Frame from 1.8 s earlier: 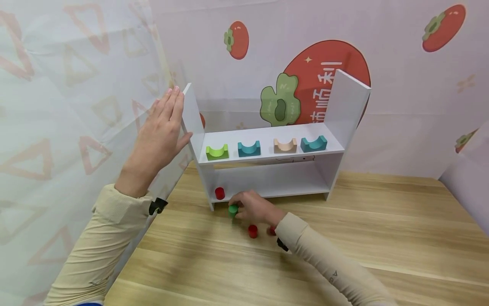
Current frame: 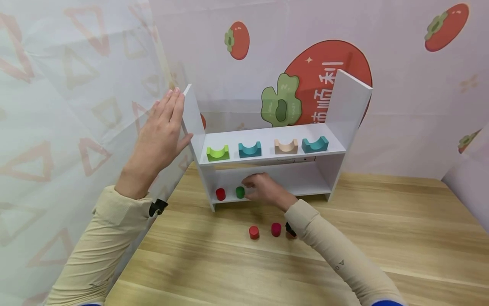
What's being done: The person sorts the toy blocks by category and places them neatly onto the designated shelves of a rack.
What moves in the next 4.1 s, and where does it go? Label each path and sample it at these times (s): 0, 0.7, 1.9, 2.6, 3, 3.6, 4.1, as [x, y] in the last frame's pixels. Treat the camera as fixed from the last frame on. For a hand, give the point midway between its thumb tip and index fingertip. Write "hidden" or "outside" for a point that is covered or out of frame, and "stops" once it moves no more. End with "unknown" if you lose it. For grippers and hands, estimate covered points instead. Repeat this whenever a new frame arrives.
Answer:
red cylinder block: [254, 232] [254, 232] [254, 220] [254, 196] [257, 192] stops
right hand: [244, 193] [256, 225] [253, 223] [253, 198] [257, 193] [258, 193] [266, 190]

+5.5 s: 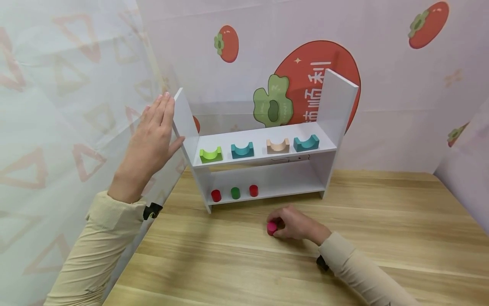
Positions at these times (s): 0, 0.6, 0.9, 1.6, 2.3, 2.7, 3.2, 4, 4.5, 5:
magenta cylinder block: [272, 228] [271, 212] [269, 199] [273, 188] stops
light pink cylinder block: [289, 230] [289, 230] [289, 230] [289, 230] [289, 230] [289, 230] [289, 230] [289, 228] [291, 204] [290, 188]
right hand: [271, 231] [270, 217] [269, 203] [272, 191] [277, 188] [285, 205] [291, 226] [288, 231] [291, 209] [290, 192]

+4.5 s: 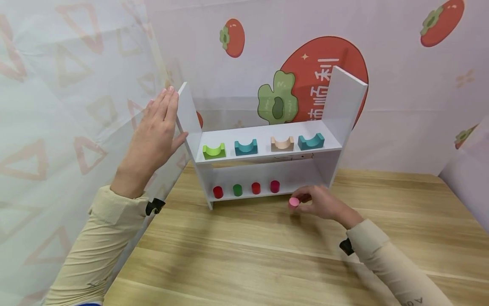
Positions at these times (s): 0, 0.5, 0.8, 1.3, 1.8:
light pink cylinder block: [294, 203] [293, 187] stops
right hand: [294, 207] [293, 190] [296, 188] stops

